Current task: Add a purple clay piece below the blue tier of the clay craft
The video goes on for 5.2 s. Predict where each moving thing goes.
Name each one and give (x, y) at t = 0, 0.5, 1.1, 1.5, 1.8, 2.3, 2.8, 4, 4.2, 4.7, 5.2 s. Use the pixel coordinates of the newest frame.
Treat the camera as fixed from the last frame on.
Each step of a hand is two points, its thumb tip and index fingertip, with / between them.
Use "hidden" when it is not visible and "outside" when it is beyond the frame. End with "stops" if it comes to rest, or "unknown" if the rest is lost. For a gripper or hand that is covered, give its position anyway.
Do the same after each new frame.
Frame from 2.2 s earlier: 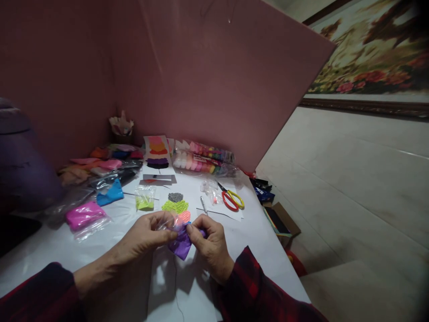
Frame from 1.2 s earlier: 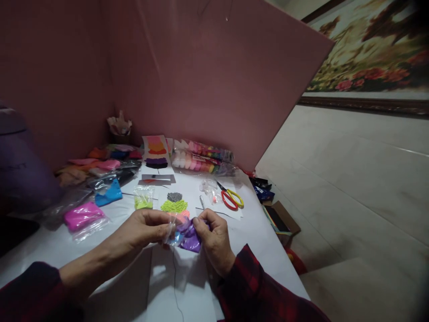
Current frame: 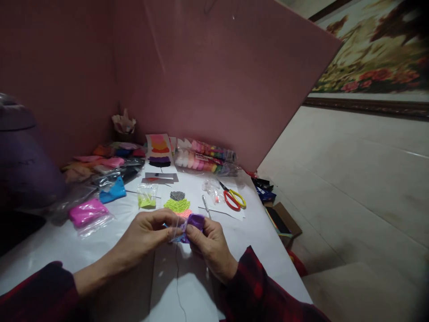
clear bag of purple clay: (190, 225) (191, 223) (192, 224) (191, 227) (190, 230) (191, 231) (193, 230) (203, 220) (205, 219) (195, 219) (190, 225)
left hand: (186, 228)/(185, 230) (183, 220)/(179, 226) (184, 223)/(184, 221) (185, 226)/(179, 225) (185, 231)/(181, 230) (183, 234)/(180, 237) (185, 226)/(180, 232) (170, 204)/(177, 205) (175, 212)/(177, 207) (185, 237)/(195, 234) (181, 231)/(183, 236)
right hand: (186, 225)/(190, 235) (189, 220)/(190, 229) (189, 223)/(190, 232) (185, 229)/(189, 235) (182, 233)/(189, 240) (183, 235)/(189, 244) (187, 230)/(189, 236) (196, 215)/(200, 224) (203, 208)/(204, 222) (203, 210)/(188, 208) (198, 212)/(178, 213)

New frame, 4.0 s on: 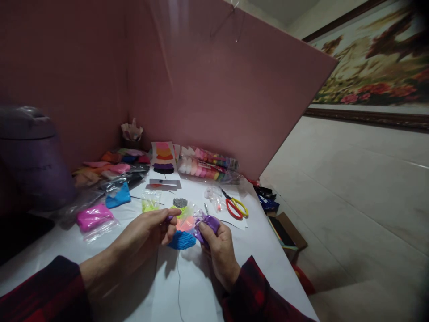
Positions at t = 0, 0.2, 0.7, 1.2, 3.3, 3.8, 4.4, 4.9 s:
clear bag of purple clay: (206, 227) (209, 226) (199, 226) (194, 232) (205, 224) (204, 227) (197, 235) (187, 245)
small purple clay piece: (170, 217) (176, 220) hidden hidden hidden hidden hidden (165, 226)
left hand: (174, 210)/(181, 212) (179, 219)/(181, 214) (189, 244)/(199, 241) (185, 238)/(186, 244) unknown
right hand: (199, 222)/(203, 232) (206, 216)/(207, 230) (207, 217)/(192, 215) (202, 219)/(183, 220) (215, 211)/(198, 210) (216, 212)/(200, 211) (204, 222)/(205, 219) (194, 230)/(197, 222)

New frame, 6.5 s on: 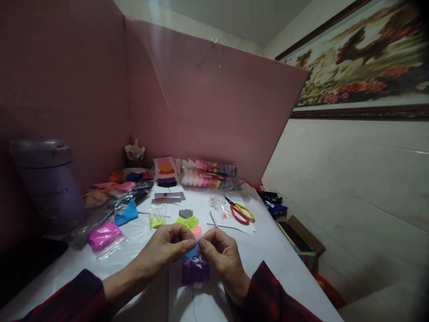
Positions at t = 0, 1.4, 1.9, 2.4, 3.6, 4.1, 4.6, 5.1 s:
clear bag of purple clay: (195, 264) (192, 271) (196, 268) (198, 268) (195, 268) (187, 264) (168, 229) (158, 228)
left hand: (198, 241)/(190, 246) (198, 243)/(192, 253) (197, 235)/(189, 245) (196, 235)/(187, 246) (192, 224)/(183, 235) (194, 234)/(186, 242) (170, 206)/(166, 214) (160, 201)/(155, 202)
right hand: (200, 240)/(203, 248) (199, 244)/(204, 254) (204, 235)/(207, 248) (202, 234)/(204, 247) (202, 237)/(203, 249) (201, 236)/(203, 248) (207, 226)/(200, 236) (203, 232)/(197, 243)

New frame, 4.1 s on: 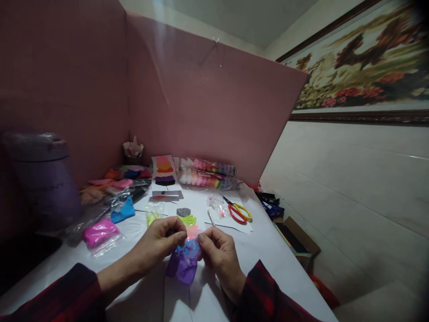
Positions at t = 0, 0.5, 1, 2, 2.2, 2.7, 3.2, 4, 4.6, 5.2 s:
clear bag of purple clay: (184, 262) (165, 227) (155, 228) (131, 231) stops
small purple clay piece: hidden hidden hidden hidden hidden (184, 232) (188, 233) (194, 243) (194, 230) (194, 238)
left hand: (192, 232)/(183, 240) (168, 204)/(164, 211) (158, 198)/(153, 199) (184, 216)/(182, 225) (184, 218)/(185, 227) (191, 227)/(191, 229) (192, 229)/(192, 239) (196, 240)/(192, 242) (192, 231)/(190, 234) (197, 238)/(199, 239)
right hand: (198, 234)/(200, 247) (204, 224)/(198, 234) (201, 231)/(195, 241) (204, 237)/(196, 239) (199, 239)/(190, 238) (200, 239)/(192, 241) (193, 244)/(190, 234) (193, 247)/(191, 235) (203, 232)/(200, 228) (200, 241)/(192, 233)

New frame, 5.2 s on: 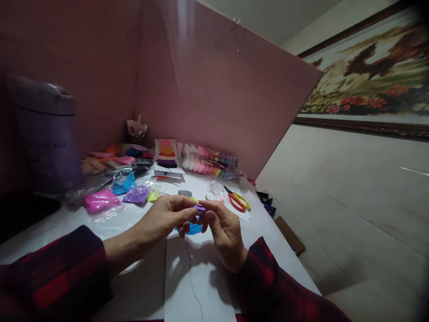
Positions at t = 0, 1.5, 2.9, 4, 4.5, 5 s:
small purple clay piece: (200, 210) (190, 192) (186, 192) (187, 193) (187, 194) (187, 197)
left hand: (205, 209)/(205, 212) (190, 188)/(186, 195) (186, 186)/(183, 195) (186, 187)/(183, 197) (188, 189)/(183, 199) (189, 190)/(185, 201)
right hand: (206, 213)/(198, 206) (233, 186)/(232, 193) (230, 198)/(225, 195) (233, 199)/(229, 198) (230, 199)/(226, 198) (215, 207)/(214, 207)

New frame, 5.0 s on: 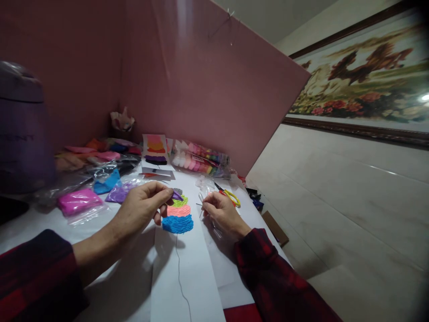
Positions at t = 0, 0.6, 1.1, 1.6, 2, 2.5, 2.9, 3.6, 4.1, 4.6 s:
small purple clay piece: (176, 196) (165, 189) (165, 195) (167, 196) (168, 198) (169, 199) (169, 200) stops
thin needle tool: (200, 205) (198, 204) (178, 206) (176, 208) (175, 208) (175, 208) (175, 210) (176, 211) stops
left hand: (178, 189)/(173, 200) (164, 185)/(164, 192) (165, 190)/(164, 197) (167, 191)/(164, 200) (167, 192)/(165, 200) (167, 194)/(166, 201) (169, 195)/(167, 202) (171, 195)/(166, 202) (171, 196)/(166, 203) (167, 198)/(164, 209)
right hand: (205, 205)/(205, 205) (200, 200)/(200, 198) (183, 203)/(179, 203) (182, 204)/(175, 204) (182, 205)/(174, 206) (180, 209)/(175, 212) (181, 211)/(176, 214) stops

